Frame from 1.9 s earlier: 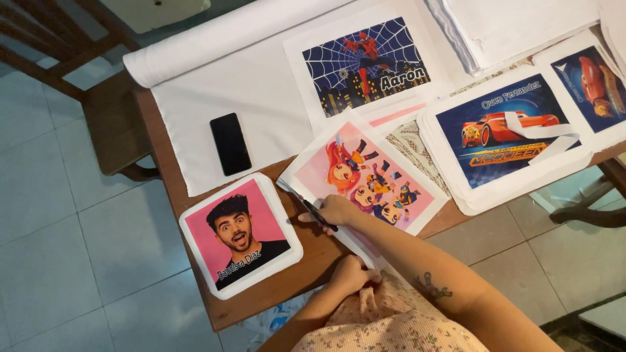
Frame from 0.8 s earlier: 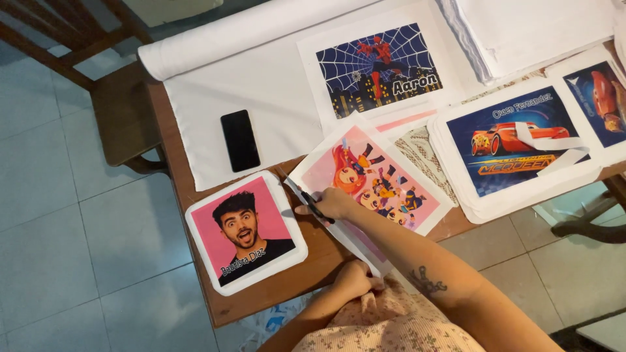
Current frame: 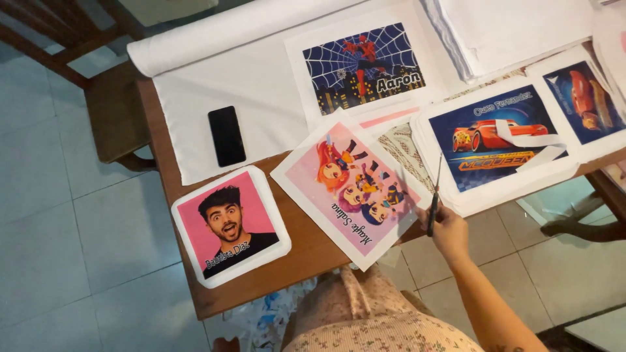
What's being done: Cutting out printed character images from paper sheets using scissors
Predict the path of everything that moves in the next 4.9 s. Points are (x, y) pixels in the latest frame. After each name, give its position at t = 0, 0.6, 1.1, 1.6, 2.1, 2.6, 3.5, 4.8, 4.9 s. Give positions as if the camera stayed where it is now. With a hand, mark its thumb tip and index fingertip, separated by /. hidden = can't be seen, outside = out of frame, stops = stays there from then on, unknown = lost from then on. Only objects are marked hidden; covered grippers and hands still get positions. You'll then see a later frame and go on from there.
black-handled scissors: (434, 199) (468, 267) (486, 307) (472, 289) (458, 271) (458, 275) (451, 276) (471, 264) (474, 277)
pink cartoon girls printed sheet: (352, 188) (351, 185) (354, 194) (362, 207) (360, 210) (360, 210) (363, 211) (394, 236) (397, 239)
left hand: (238, 332)/(233, 341) (381, 232)/(385, 225) (365, 135)/(367, 126) (336, 192)/(331, 191) (319, 133)/(322, 128) (325, 90)/(324, 93) (384, 172)/(383, 165) (412, 239)/(405, 236) (412, 246)/(405, 243)
right hand: (418, 211)/(425, 223) (452, 275)/(454, 281) (459, 292)/(460, 300) unknown

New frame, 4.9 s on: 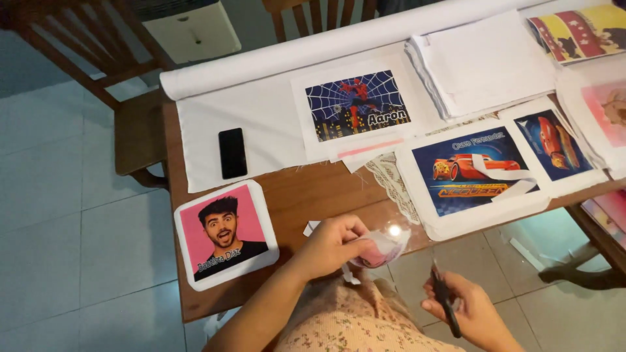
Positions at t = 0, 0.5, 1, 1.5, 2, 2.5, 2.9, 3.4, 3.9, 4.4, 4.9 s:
black-handled scissors: (441, 291) (436, 295) (437, 303) (434, 309) (434, 310) (436, 311) (437, 311) (439, 313) (439, 316) (441, 316) (437, 317)
pink cartoon girls printed sheet: (372, 251) (387, 279) (387, 287) (385, 294) (379, 296) (375, 299) (379, 305) (383, 312) (382, 321) (379, 324) (380, 330)
left hand: (375, 247)/(369, 245) (391, 272)/(400, 276) (386, 279)/(401, 278) (381, 285)/(395, 283) (383, 282)/(393, 283) (381, 283)/(381, 291) (384, 292)/(396, 294) (386, 297)/(393, 293) (386, 304)/(394, 301) (390, 308)/(387, 307) (394, 317)/(388, 313)
right hand: (424, 303)/(429, 295) (426, 334)/(440, 309) (423, 337)/(457, 321) (420, 351)/(455, 326) (422, 343)/(460, 329) (429, 344)/(466, 330) outside/(467, 333) outside/(471, 335) stops

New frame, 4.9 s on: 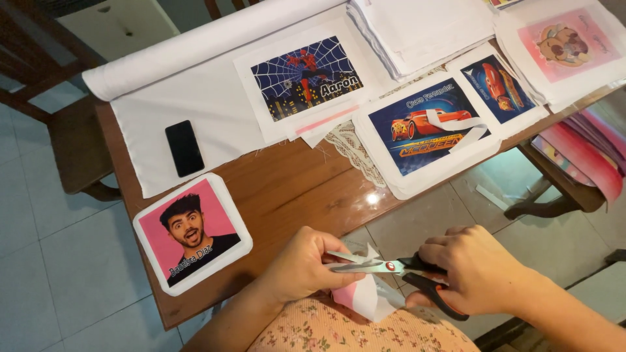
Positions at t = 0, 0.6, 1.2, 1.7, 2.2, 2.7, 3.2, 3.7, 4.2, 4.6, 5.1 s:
black-handled scissors: (405, 269) (406, 262) (397, 265) (534, 229) (588, 236) (498, 249) (414, 271) (410, 269) (417, 273) stops
pink cartoon girls printed sheet: (358, 292) (359, 286) (357, 265) (407, 256) (418, 252) (387, 250) (357, 274) (364, 277) (364, 282) stops
left hand: (363, 276)/(357, 274) (366, 269)/(366, 265) (359, 262)/(356, 254) (320, 245)/(322, 244) (326, 243)/(329, 231) (331, 218)/(334, 217) (380, 265)/(376, 271) (387, 269)/(381, 272) (378, 272)/(378, 275) (371, 271)/(367, 281) (377, 275)/(372, 283)
right hand: (407, 301)/(440, 278) (403, 301)/(433, 278) (379, 280)/(409, 276) (486, 254)/(492, 254) (535, 253)/(534, 254) (477, 265)/(482, 268) (405, 314)/(419, 284) (401, 311)/(435, 285) (413, 309)/(448, 287) (418, 305)/(453, 288) (417, 312)/(451, 288)

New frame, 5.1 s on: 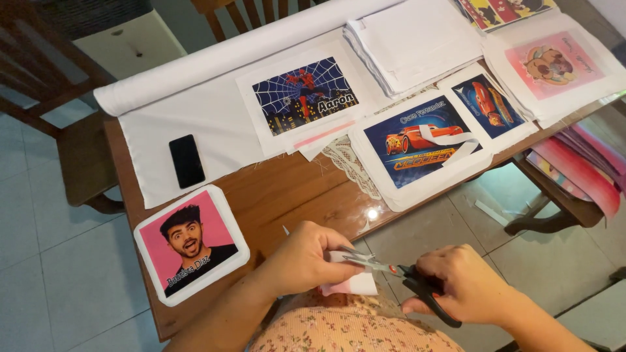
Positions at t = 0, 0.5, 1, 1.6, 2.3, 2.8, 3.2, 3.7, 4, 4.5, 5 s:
black-handled scissors: (405, 274) (406, 275) (408, 270) (404, 272) (401, 272) (396, 246) (397, 250) (413, 253) (432, 281) (450, 262) (424, 261)
pink cartoon girls printed sheet: (349, 282) (352, 285) (352, 282) (356, 285) (355, 287) (357, 280) (347, 272) (360, 271) (366, 275) (369, 278) (371, 289)
left hand: (362, 271)/(358, 279) (361, 273)/(358, 275) (360, 270)/(354, 270) (362, 275)/(357, 273) (365, 277)/(354, 280) (364, 272)/(357, 274) (349, 234)/(357, 246) (351, 273)/(360, 235) (354, 279)/(369, 256) (356, 279)/(376, 245) (359, 288)/(378, 253)
right hand: (403, 312)/(437, 289) (406, 315)/(438, 289) (407, 304)/(441, 284) (405, 302)/(441, 283) (399, 297)/(433, 283) (390, 292)/(398, 288) (374, 282)/(407, 282) (385, 280)/(414, 285) (417, 303)/(422, 289) (460, 300)/(494, 272) (431, 294)/(467, 262)

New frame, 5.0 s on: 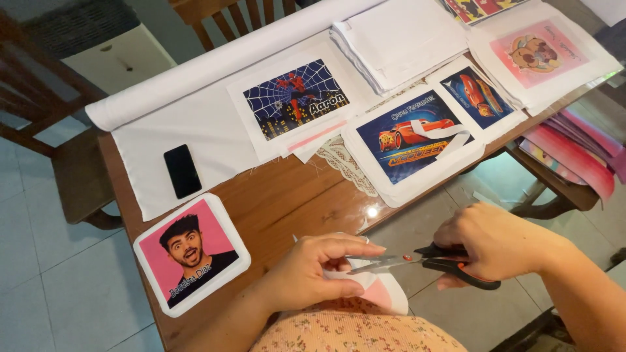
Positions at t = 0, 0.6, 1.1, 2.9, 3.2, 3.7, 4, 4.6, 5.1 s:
black-handled scissors: (425, 257) (415, 265) (431, 238) (430, 245) (402, 227) (376, 256) (383, 269) (440, 263) (457, 252)
pink cartoon girls printed sheet: (375, 289) (378, 296) (379, 276) (319, 278) (339, 282) (362, 292) (370, 294) (401, 273) (368, 253)
white offcut strip: (442, 132) (442, 132) (442, 132) (428, 219) (414, 291) hidden hidden hidden hidden
left hand: (362, 289)/(379, 253) (368, 297)/(386, 263) (376, 281)/(391, 243) (300, 284)/(294, 279) (326, 280)/(314, 290) (365, 285)/(353, 290) (358, 298)/(372, 293) (333, 283)/(344, 280) (348, 242)/(352, 236)
right hand: (435, 290)/(468, 256) (420, 291)/(449, 261) (399, 284)/(395, 275) (426, 256)/(432, 261) (390, 233)/(396, 226) (370, 297)/(357, 262) (378, 307)/(357, 260) (418, 268)/(440, 268) (432, 265)/(439, 254)

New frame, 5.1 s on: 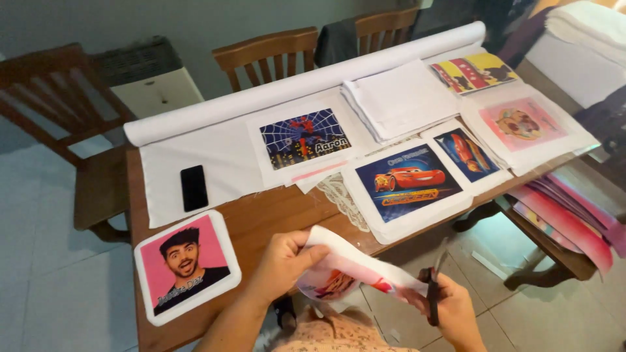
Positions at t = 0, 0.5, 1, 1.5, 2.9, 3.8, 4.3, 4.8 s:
black-handled scissors: (432, 282) (394, 295) (388, 299) (388, 299) (399, 309) (397, 309) (402, 301) (501, 205)
pink cartoon girls printed sheet: (347, 269) (338, 311) (339, 316) (334, 317) (339, 327) (346, 333) (352, 332) (403, 260)
left hand: (327, 249)/(332, 246) (347, 284)/(355, 281) (348, 291)/(351, 289) (345, 296)/(348, 293) (350, 307)/(346, 304) (352, 315)/(340, 313) (358, 308)/(351, 308) (314, 280)/(319, 275)
right hand: (408, 292)/(416, 283) (390, 339)/(404, 312) (381, 342)/(409, 316) (387, 337)/(418, 318) (400, 346)/(435, 323) (401, 341)/(432, 319) (395, 332)/(425, 317) (473, 241)/(477, 232)

